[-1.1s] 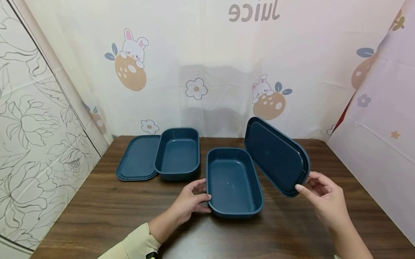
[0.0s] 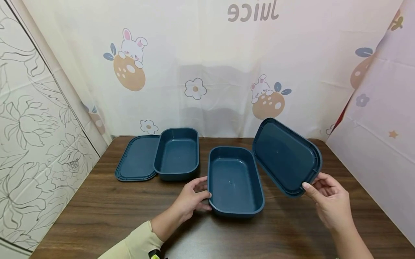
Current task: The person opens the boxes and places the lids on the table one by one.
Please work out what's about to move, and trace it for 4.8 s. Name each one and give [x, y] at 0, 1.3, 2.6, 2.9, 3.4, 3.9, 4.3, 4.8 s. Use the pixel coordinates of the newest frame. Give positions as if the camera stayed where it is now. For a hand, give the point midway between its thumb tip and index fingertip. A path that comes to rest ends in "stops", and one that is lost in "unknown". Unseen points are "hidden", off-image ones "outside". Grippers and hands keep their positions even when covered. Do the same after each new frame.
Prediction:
dark teal plastic box: [235, 182] [241, 171] [244, 162] [244, 160] [245, 158] stops
dark teal plastic lid: [286, 157] [294, 151] [293, 146] [290, 147] [288, 150] [289, 154] [287, 155] [286, 159]
left hand: [216, 187] [222, 176] [229, 166] [229, 163] [231, 161] [232, 160] stops
right hand: [314, 180] [319, 175] [310, 165] [306, 165] [300, 166] [311, 168] [311, 173] [317, 178]

